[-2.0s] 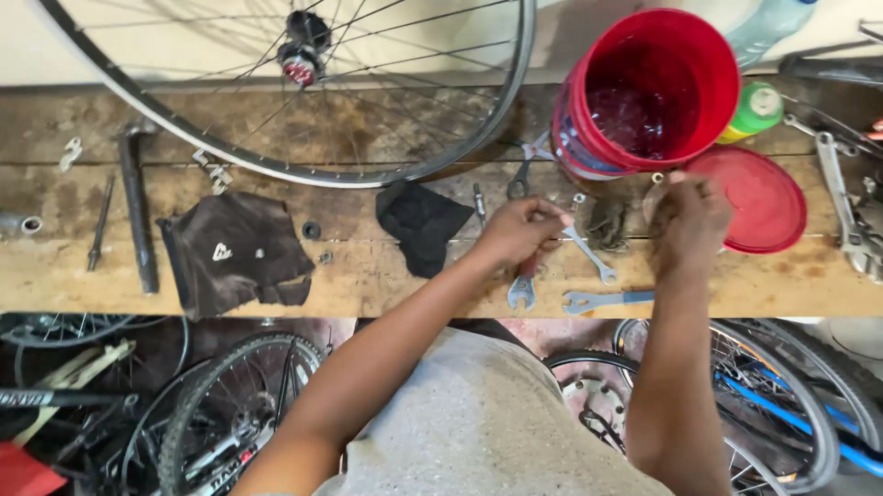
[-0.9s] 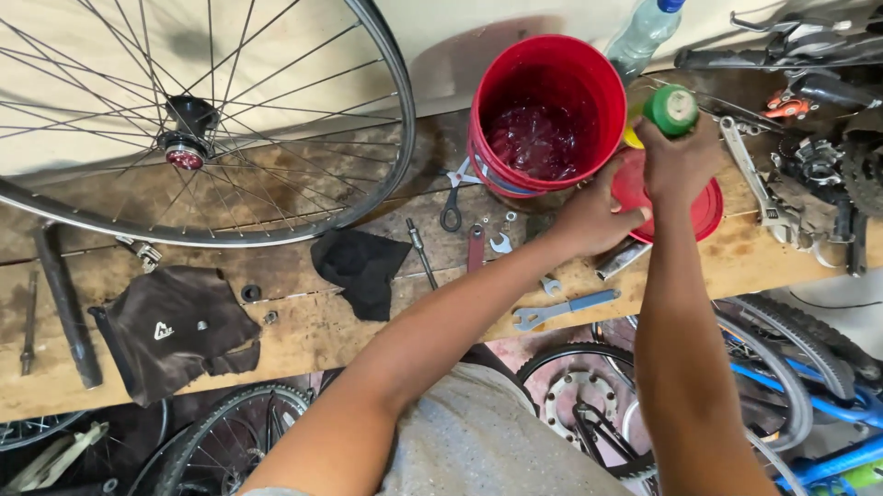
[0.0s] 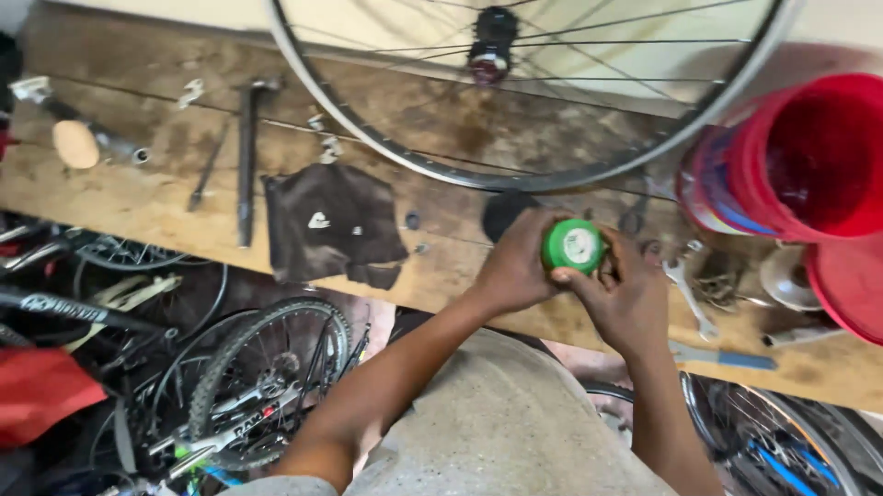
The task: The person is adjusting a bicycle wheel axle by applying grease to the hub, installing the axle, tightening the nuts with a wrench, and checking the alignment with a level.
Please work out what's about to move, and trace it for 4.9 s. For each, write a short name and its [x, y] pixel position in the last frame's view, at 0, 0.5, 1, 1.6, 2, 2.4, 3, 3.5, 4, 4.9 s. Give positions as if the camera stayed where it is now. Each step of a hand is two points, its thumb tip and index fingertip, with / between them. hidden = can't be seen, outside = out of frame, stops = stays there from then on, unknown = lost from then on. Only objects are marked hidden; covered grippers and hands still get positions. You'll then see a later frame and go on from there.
yellow grease jar: [563, 254] [452, 228] hidden hidden hidden hidden hidden hidden [438, 224] [426, 263]
green jar lid: [574, 247] [454, 220] [450, 208] [447, 217] [456, 215] [463, 223] [466, 235] [483, 231] [471, 228] [473, 236]
left hand: [569, 284]/[574, 220] [463, 245]/[465, 202] [445, 232]/[464, 181] [450, 248]/[468, 178] [457, 249]/[471, 180] [460, 241]/[478, 183] [468, 267]/[487, 191] [472, 257]/[483, 184] [444, 246]/[493, 213] [421, 317]/[464, 287]
right hand: [555, 273]/[595, 231] [443, 231]/[483, 216] [433, 224]/[476, 207] [449, 248]/[458, 199] [448, 225]/[485, 208] [446, 237]/[493, 228] [466, 260]/[481, 208] [461, 242]/[504, 231] [462, 254]/[479, 210] [482, 262]/[478, 214]

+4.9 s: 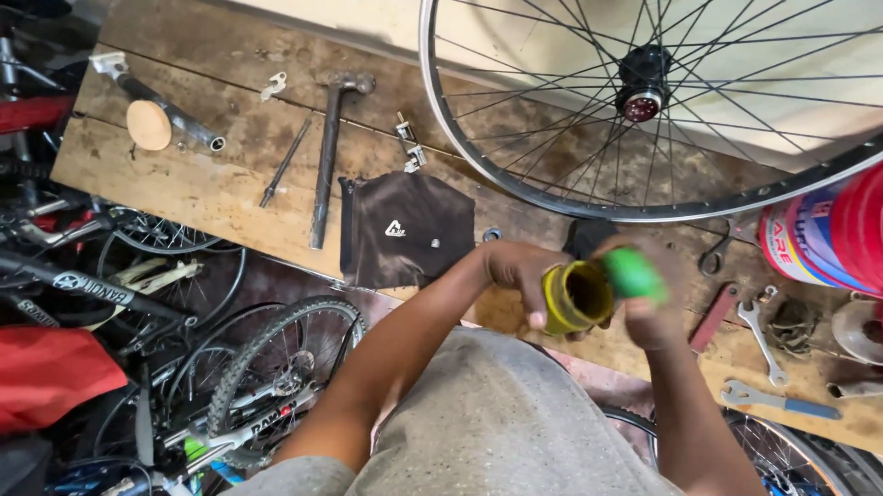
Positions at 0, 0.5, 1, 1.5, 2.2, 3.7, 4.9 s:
yellow grease jar: [574, 296] [577, 257] [587, 257] [573, 252] [583, 249] [334, 163] [239, 58]
green jar lid: [633, 276] [701, 235] [682, 251] [600, 258] [604, 249] [329, 150] [222, 41]
left hand: [547, 347]/[591, 320] [594, 300]/[602, 233] [599, 298]/[605, 224] [597, 290]/[605, 229] [583, 271]/[605, 219] [371, 165]/[316, 133] [261, 53]/[209, 31]
right hand: [623, 299]/[607, 247] [787, 245]/[647, 207] [760, 260]/[642, 218] [562, 273]/[582, 209] [617, 240]/[617, 192] [534, 238]/[531, 230] [408, 150]/[405, 153]

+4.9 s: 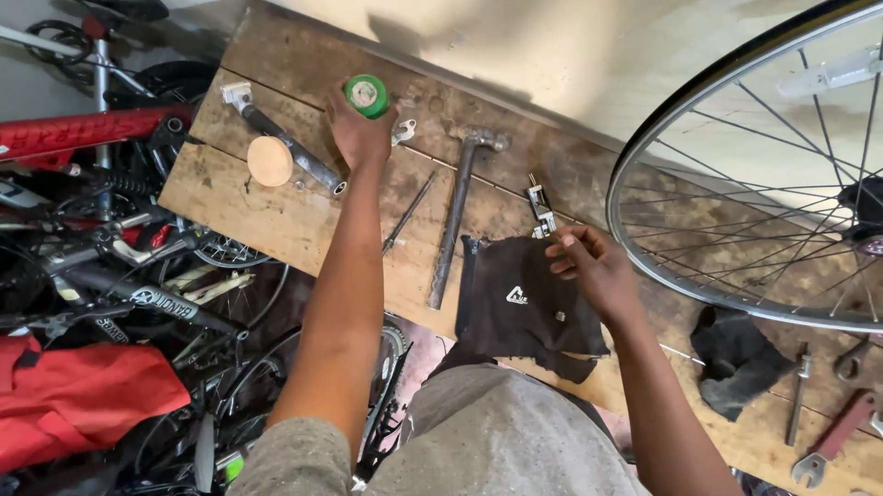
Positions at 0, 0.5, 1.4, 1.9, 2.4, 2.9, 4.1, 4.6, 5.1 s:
small black rag: [735, 358] [735, 358] [735, 358] [735, 358] [735, 358] [735, 358] [732, 347] [845, 398] [683, 388]
left hand: [396, 107]/[350, 82] [390, 113]/[335, 85] [593, 274]/[595, 252] [714, 394]/[728, 368] [685, 387]/[689, 363] [691, 384]/[692, 370] [692, 382]/[693, 380] [742, 372]/[726, 340] [729, 305]/[733, 328]
right hand: [567, 237]/[556, 236] [577, 245]/[563, 245] [670, 325]/[656, 319] [739, 372]/[725, 363] [729, 378]/[731, 366] [719, 380]/[724, 365] [710, 390]/[736, 366] outside [839, 466]/[755, 375]

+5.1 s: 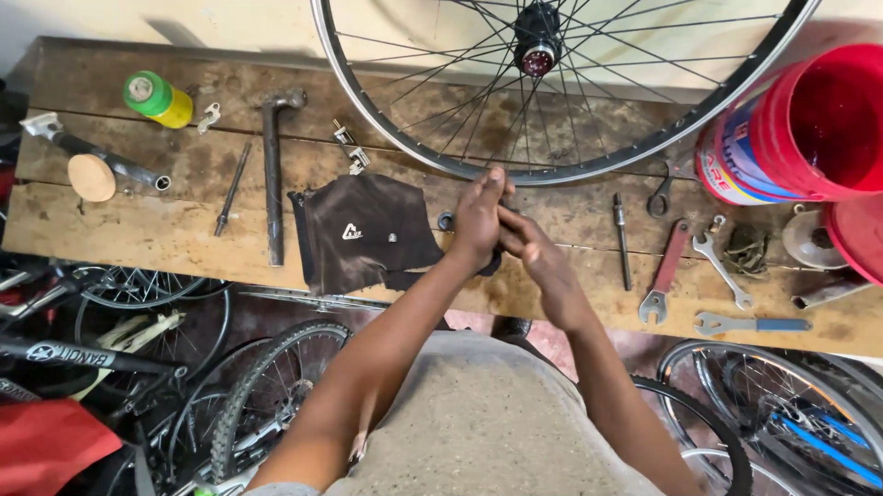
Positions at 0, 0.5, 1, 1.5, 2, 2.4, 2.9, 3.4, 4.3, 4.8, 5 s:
small black rag: [493, 258] [510, 232] [592, 265] [521, 232] [537, 232] stops
dark cloth with white logo: [364, 234] [364, 234] [364, 234] [364, 234] [359, 232] [363, 229] [357, 218] [357, 218] [367, 223] [358, 216] [368, 220]
small silver nut: [392, 237] [392, 237] [392, 237] [392, 237] [392, 237] [392, 237] [391, 236] [436, 209] hidden hidden hidden
dark metal cone ring: [446, 220] [446, 220] [446, 220] [446, 220] [446, 220] [446, 220] [449, 213] [481, 211] hidden hidden hidden
left hand: [493, 167]/[509, 188] [503, 180]/[526, 185] [494, 258]/[506, 244] [369, 231]/[370, 221] [329, 260]/[293, 244] [326, 256]/[317, 252] [385, 239]/[380, 227] [431, 211]/[427, 203] [333, 200]/[298, 189] [320, 205]/[303, 200] [316, 244]/[311, 234]
right hand: [533, 249]/[497, 210] [512, 257]/[550, 200] [602, 250]/[612, 240] [501, 233]/[502, 216] [391, 231]/[388, 211] [449, 200]/[450, 186] [436, 220]/[443, 202] [468, 221]/[480, 199] [394, 195]/[405, 173] [379, 183]/[384, 176] [397, 206]/[411, 198]

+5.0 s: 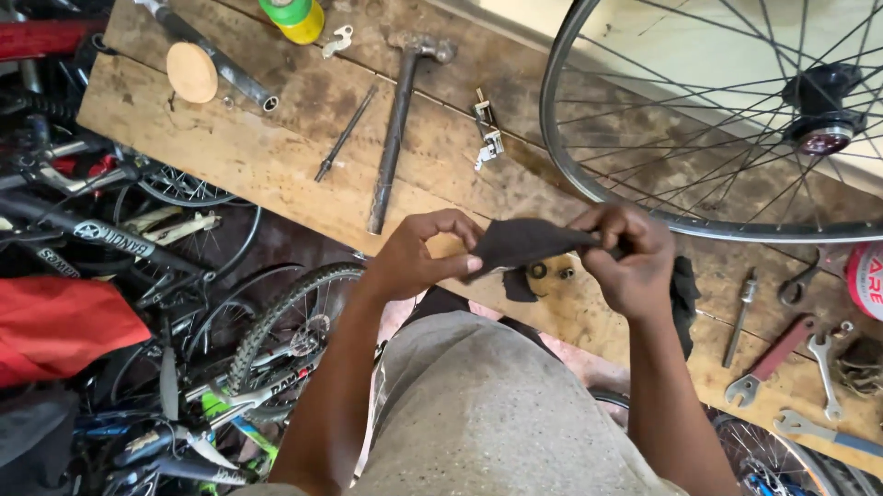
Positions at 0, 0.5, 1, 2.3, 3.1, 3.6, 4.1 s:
dark cloth with white logo: [524, 245] [475, 201] [457, 197] stops
black hub seal ring: [538, 270] [538, 270] [537, 262] [837, 165] [856, 144] [850, 143] [838, 146]
left hand: [480, 268]/[473, 252] [453, 186]/[440, 169] [531, 271]/[530, 259] [823, 165]/[836, 109] [839, 153]/[857, 118] [842, 161]/[856, 121] [845, 160]/[851, 119]
right hand: [578, 253]/[607, 255] [551, 205]/[561, 181] [539, 272]/[547, 263] [838, 169]/[858, 167] [844, 153]/[861, 157] [842, 150]/[870, 155] [831, 153]/[865, 158]

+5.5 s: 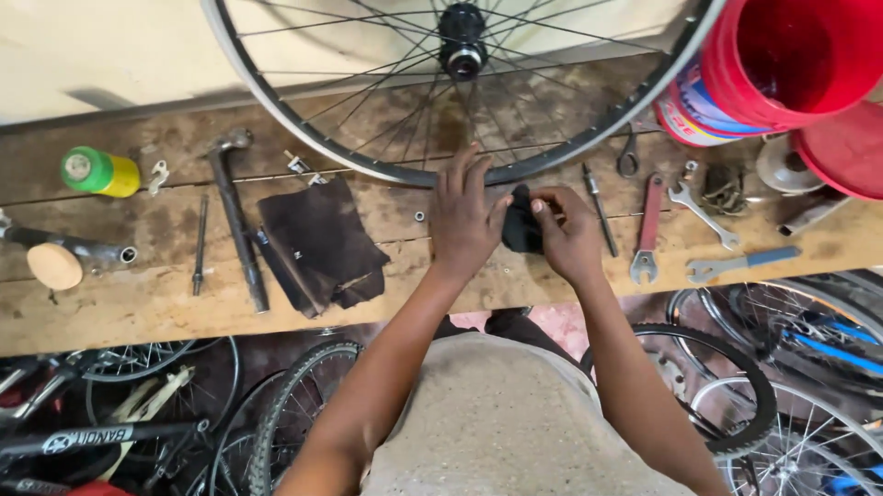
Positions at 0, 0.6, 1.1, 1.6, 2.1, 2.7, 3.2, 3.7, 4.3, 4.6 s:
silver open-end wrench: [704, 215] [698, 205] [692, 199] [689, 198] [634, 198] [629, 202] [604, 170] [589, 145] [593, 179] [577, 169]
bicycle wheel: [462, 40] [462, 40] [462, 40] [462, 40] [462, 40] [462, 40] [462, 40] [454, 35] [472, 78] [505, 99]
black hub seal ring: [464, 63] [464, 63] [464, 63] [464, 63] [464, 63] [464, 63] [464, 63] [457, 60] [489, 97] [522, 114]
left hand: [512, 194]/[491, 161] [617, 234]/[619, 195] [633, 204]/[638, 179] [607, 195]/[601, 171] [611, 213]/[606, 187] [611, 218]/[611, 212] [514, 143]/[479, 135] [480, 80]/[480, 100] [485, 133]/[439, 137] [523, 149]/[469, 126]
right hand: [534, 200]/[531, 193] [705, 224]/[720, 218] [708, 219]/[716, 219] [684, 226]/[712, 223] [641, 208]/[643, 205] [625, 221]/[640, 223] [603, 192]/[600, 187] [589, 157]/[591, 153] [586, 214]/[571, 181] [589, 214]/[608, 168]

